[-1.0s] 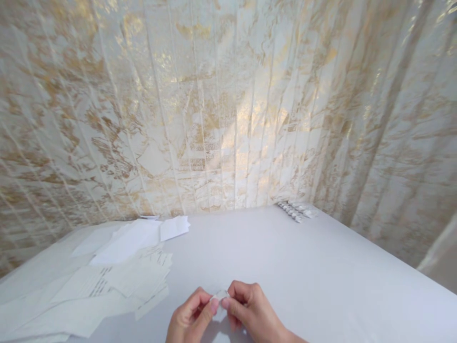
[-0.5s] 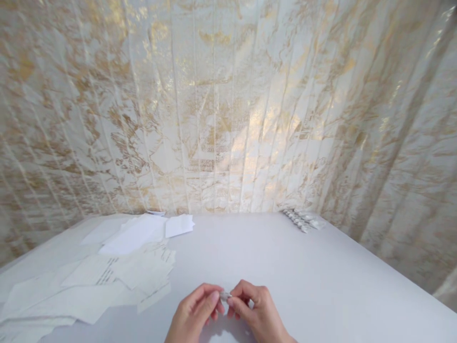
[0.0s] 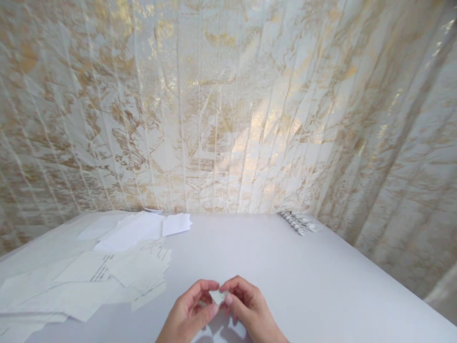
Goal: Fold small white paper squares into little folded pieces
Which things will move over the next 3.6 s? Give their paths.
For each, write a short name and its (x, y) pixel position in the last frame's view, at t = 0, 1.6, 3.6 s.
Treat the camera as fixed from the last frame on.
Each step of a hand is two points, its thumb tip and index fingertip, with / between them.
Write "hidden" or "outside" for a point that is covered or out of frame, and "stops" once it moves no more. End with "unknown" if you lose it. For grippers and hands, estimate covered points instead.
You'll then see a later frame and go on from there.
small folded white paper piece: (218, 297) (219, 310) (221, 294)
left hand: (215, 302)/(217, 291) (219, 299)/(208, 313) (220, 300)/(221, 310)
right hand: (224, 297)/(220, 296) (224, 301)/(229, 306) (226, 306)/(228, 307)

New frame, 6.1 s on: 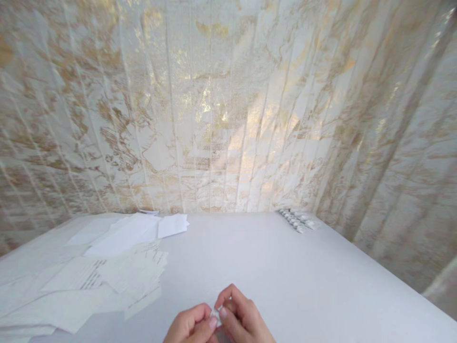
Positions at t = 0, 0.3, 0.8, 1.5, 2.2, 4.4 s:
small folded white paper piece: (216, 316) (216, 314) (213, 306) (216, 307) (218, 312) (217, 304)
right hand: (219, 307)/(217, 312) (216, 318)/(216, 307) (225, 302)/(219, 301) (213, 317)/(216, 305) (218, 320)/(215, 303) (224, 299)/(218, 295)

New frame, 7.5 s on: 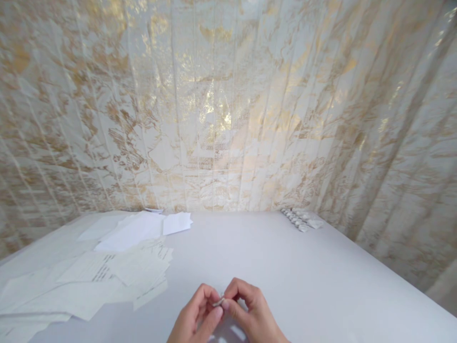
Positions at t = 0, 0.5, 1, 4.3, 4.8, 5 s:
right hand: (220, 299)/(225, 314) (223, 304)/(225, 301) (220, 304)/(224, 297) (223, 298)/(225, 309) (224, 297)/(220, 300) (227, 295)/(219, 297)

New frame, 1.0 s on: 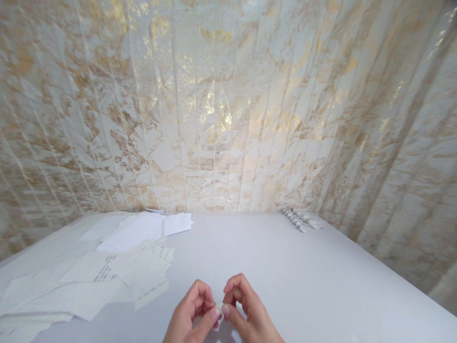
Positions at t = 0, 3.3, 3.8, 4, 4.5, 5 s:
small folded white paper piece: (219, 312) (220, 304) (223, 298) (220, 303) (219, 309) (220, 307)
right hand: (221, 305)/(225, 297) (224, 299)/(226, 310) (225, 297)/(221, 301) (228, 295)/(220, 297) (229, 311)/(214, 301) (234, 316)/(218, 300)

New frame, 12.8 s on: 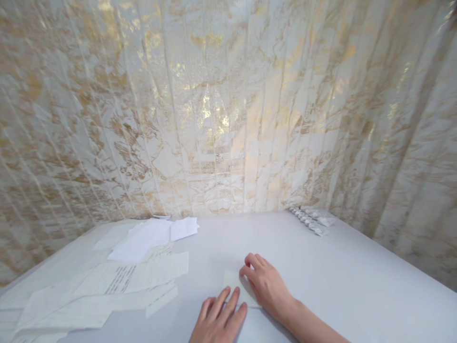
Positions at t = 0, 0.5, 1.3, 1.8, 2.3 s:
left hand: (238, 325)/(242, 306) (239, 330)/(242, 305) (236, 325)/(242, 304) (224, 339)/(222, 306) (233, 327)/(231, 327)
right hand: (250, 278)/(241, 280) (254, 298)/(244, 303) (258, 311)/(247, 318) (268, 301)/(267, 324) (279, 308)/(264, 321)

